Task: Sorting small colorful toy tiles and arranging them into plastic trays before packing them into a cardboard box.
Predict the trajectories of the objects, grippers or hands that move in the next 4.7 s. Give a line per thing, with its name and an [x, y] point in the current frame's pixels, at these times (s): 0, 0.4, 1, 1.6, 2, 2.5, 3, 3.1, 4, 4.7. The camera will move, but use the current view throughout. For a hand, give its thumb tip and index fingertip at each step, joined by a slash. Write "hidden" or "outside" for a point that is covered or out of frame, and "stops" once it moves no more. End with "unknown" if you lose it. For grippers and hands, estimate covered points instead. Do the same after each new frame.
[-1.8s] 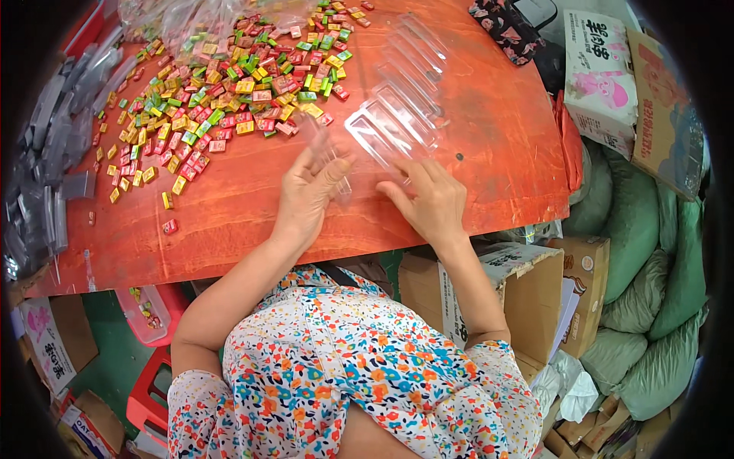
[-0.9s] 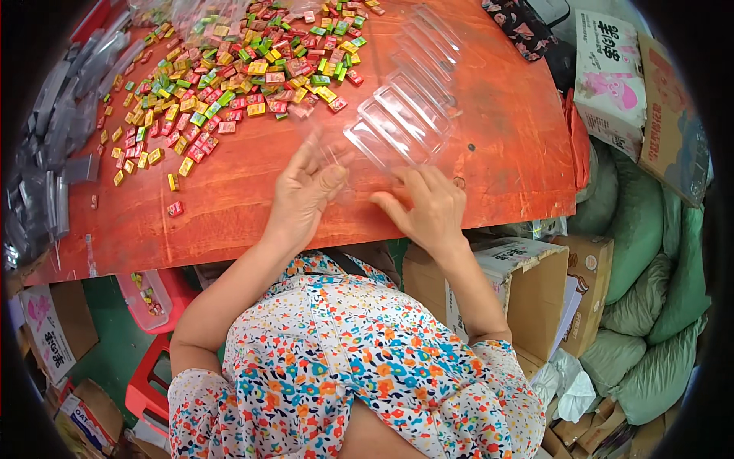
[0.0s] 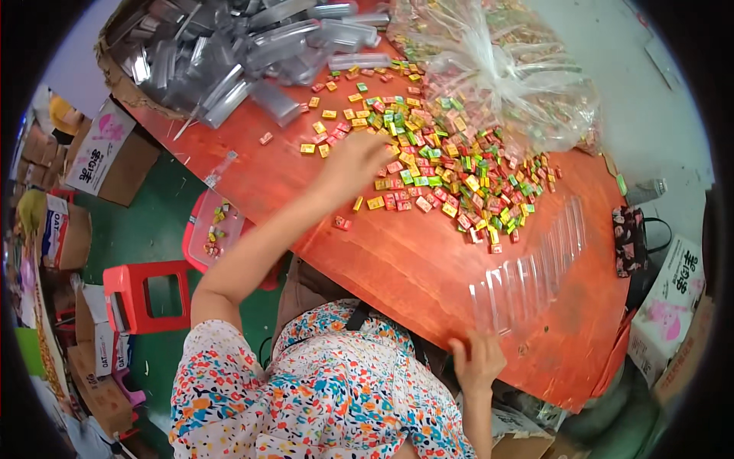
stack of clear plastic trays: [359, 61] [367, 61] [387, 61] [509, 259] [514, 274] [538, 318] [545, 300] [545, 295] stops
left hand: [386, 154]/[384, 139] [357, 68]/[350, 57] [379, 83]/[382, 61] [506, 269]/[495, 193] [502, 287]/[510, 258] [515, 325]/[532, 288] [530, 306]/[533, 276] [532, 301]/[532, 272] [538, 299]/[538, 280] [542, 302]/[542, 284]
right hand: [455, 337]/[469, 333] [438, 336]/[444, 334] [443, 338]/[452, 332] [533, 279]/[516, 275] [519, 303]/[527, 294] [522, 328]/[516, 329] [585, 275]/[584, 280] [581, 275]/[582, 278] [576, 280]/[580, 282] [559, 296]/[559, 302]

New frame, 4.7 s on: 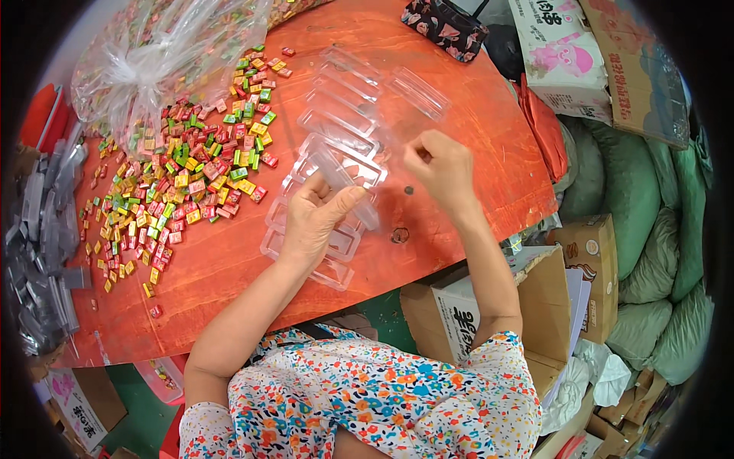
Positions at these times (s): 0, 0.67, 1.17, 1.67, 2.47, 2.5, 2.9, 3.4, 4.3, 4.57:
stack of clear plastic trays: [343, 184] [358, 200] [351, 202] [367, 214] [373, 226] [374, 227] [368, 227] [380, 243] [380, 249] [364, 246]
left hand: [358, 190]/[351, 168] [366, 203]/[364, 178] [364, 213]/[355, 183] [373, 219]/[370, 192] [379, 230]/[379, 203] [381, 231]/[380, 203] [380, 235]/[374, 208] [389, 251]/[388, 208] [389, 255]/[392, 226] [373, 252]/[368, 221]
right hand: [396, 152]/[404, 155] [376, 213]/[374, 217] [417, 146]/[425, 149] [391, 219]/[389, 220] [386, 243]/[382, 244] [388, 241]/[385, 243] [433, 195]/[437, 196] [392, 255]/[387, 257] [390, 269]/[388, 269] [436, 241]/[437, 243]

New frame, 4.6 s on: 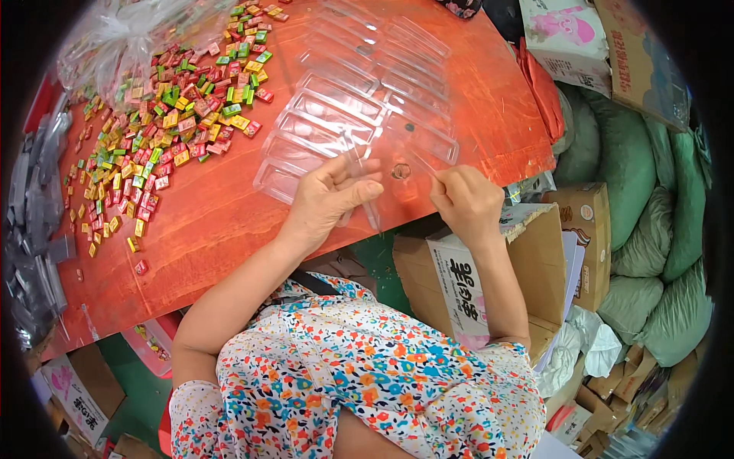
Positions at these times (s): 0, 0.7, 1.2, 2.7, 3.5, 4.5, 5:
stack of clear plastic trays: [362, 181] [383, 201] [388, 190] hidden hidden hidden hidden
clear plastic tray: [422, 164] [417, 173] [417, 173] [417, 173] [417, 180] [426, 162] [424, 166]
left hand: [373, 185]/[365, 157] [390, 205]/[387, 167] [383, 196]/[378, 160] [311, 201]/[317, 176] [411, 193]/[422, 148] [439, 175]/[441, 134] [333, 162]/[331, 118]
right hand: [438, 177]/[439, 179] [392, 216]/[385, 220] [409, 204]/[414, 207] [427, 230]/[425, 225] [425, 221]/[425, 217] [438, 206]/[439, 203] [430, 196]/[437, 182]

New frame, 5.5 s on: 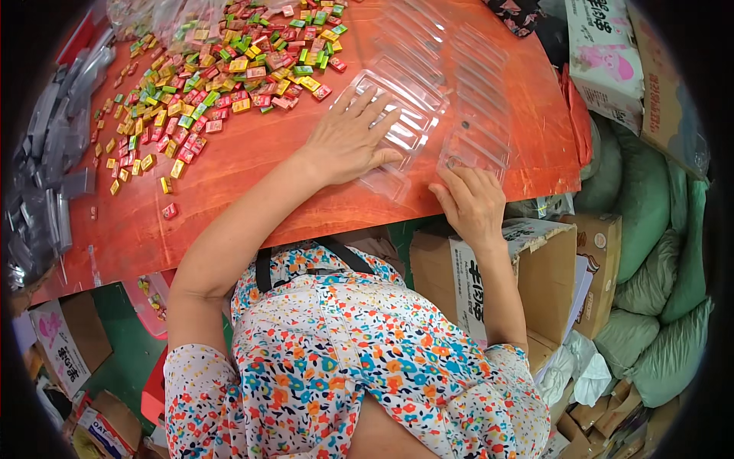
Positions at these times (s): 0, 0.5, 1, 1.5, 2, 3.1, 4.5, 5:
clear plastic tray: [373, 178] [326, 224] [284, 235] [313, 201] [263, 213] stops
clear plastic tray: [401, 93] [324, 132] [263, 142] [264, 110] [239, 124] stops
yellow toy tile: hidden [178, 168] [178, 168] [178, 168] [178, 168] [194, 165] [206, 187] [206, 187]
left hand: [395, 156]/[394, 107] [366, 194]/[341, 142] [313, 196]/[275, 153] [338, 159]/[294, 115] [228, 198]/[225, 178] [186, 200]/[176, 185] [200, 114]/[199, 113] [219, 108]/[221, 105]
right hand: [435, 184]/[443, 171] [379, 144]/[378, 128] [263, 87]/[245, 63] [256, 72]/[247, 52] [216, 139]/[207, 132] [213, 159]/[194, 156] [211, 105]/[211, 95] [210, 101]/[208, 82]

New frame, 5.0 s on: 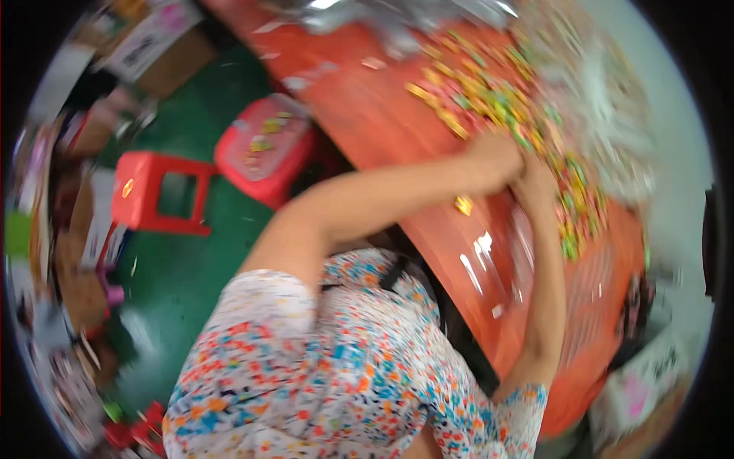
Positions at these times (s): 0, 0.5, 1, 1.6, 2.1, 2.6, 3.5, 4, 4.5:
red toy tile: [434, 172] [434, 172] [434, 172] [434, 172] [434, 172] [434, 172] [434, 172] [434, 168] [427, 192]
yellow toy tile: [454, 164] [454, 164] [454, 164] hidden hidden [449, 204] [456, 202] stops
yellow toy tile: [463, 205] [463, 205] [463, 205] [450, 196] [476, 212] stops
yellow toy tile: hidden hidden hidden [473, 154] [473, 154] [473, 154] [473, 154] [473, 154] [477, 176]
left hand: [501, 173]/[501, 172] [508, 174]/[506, 166] [474, 171]/[478, 160] [436, 211]/[444, 183] [450, 216]/[456, 191] [436, 215]/[445, 195] [427, 210]/[438, 186] [417, 173]/[436, 163] [420, 203]/[424, 181]
right hand: [506, 164]/[515, 151] [519, 198]/[519, 189] [489, 205]/[499, 196] [448, 212]/[459, 185] [479, 217]/[484, 194] [472, 223]/[473, 202] [474, 221]/[480, 200] [479, 165]/[480, 149] [491, 186]/[491, 173]

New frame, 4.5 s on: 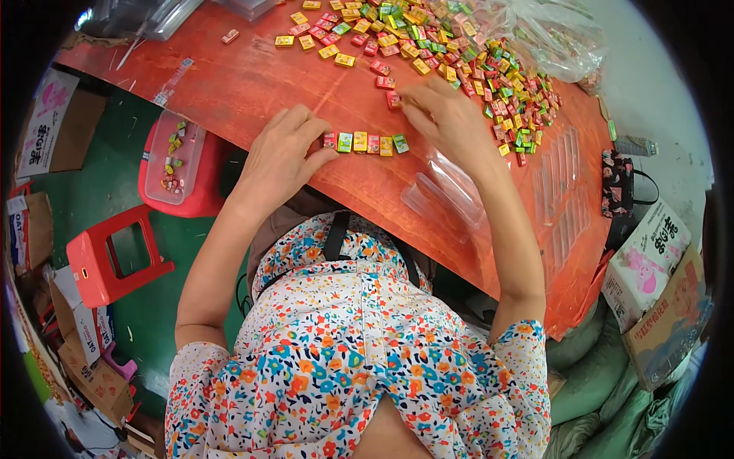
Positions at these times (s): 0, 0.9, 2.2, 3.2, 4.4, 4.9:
clear plastic tray: [437, 212] [437, 212] [437, 212] [434, 220] [452, 233] [452, 233]
clear plastic tray: [475, 139] [475, 139] [475, 139] [469, 140] [500, 163] [500, 163]
yellow toy tile: [360, 141] [360, 141] [476, 134] hidden hidden hidden
red toy tile: [373, 143] [373, 143] [484, 140] hidden hidden hidden
yellow toy tile: [387, 146] [387, 146] [496, 147] hidden hidden hidden
green toy tile: [345, 142] hidden [453, 127] hidden hidden hidden
green toy tile: [400, 143] [400, 143] [494, 150] hidden [510, 170] [510, 170]
yellow toy tile: [382, 99] [406, 141] hidden hidden [517, 174] [517, 174]
red toy tile: hidden hidden hidden [378, 99] [357, 117] [336, 131]
left hand: [328, 155]/[323, 130] [360, 159]/[366, 115] [453, 133]/[455, 118] [442, 195]/[461, 128] [344, 137]/[351, 121] [333, 138]/[338, 113]
right hand: [403, 104]/[399, 89] [412, 139]/[411, 114] [480, 151]/[485, 131] [452, 182]/[473, 140] [417, 129]/[416, 95] [409, 149]/[415, 134]

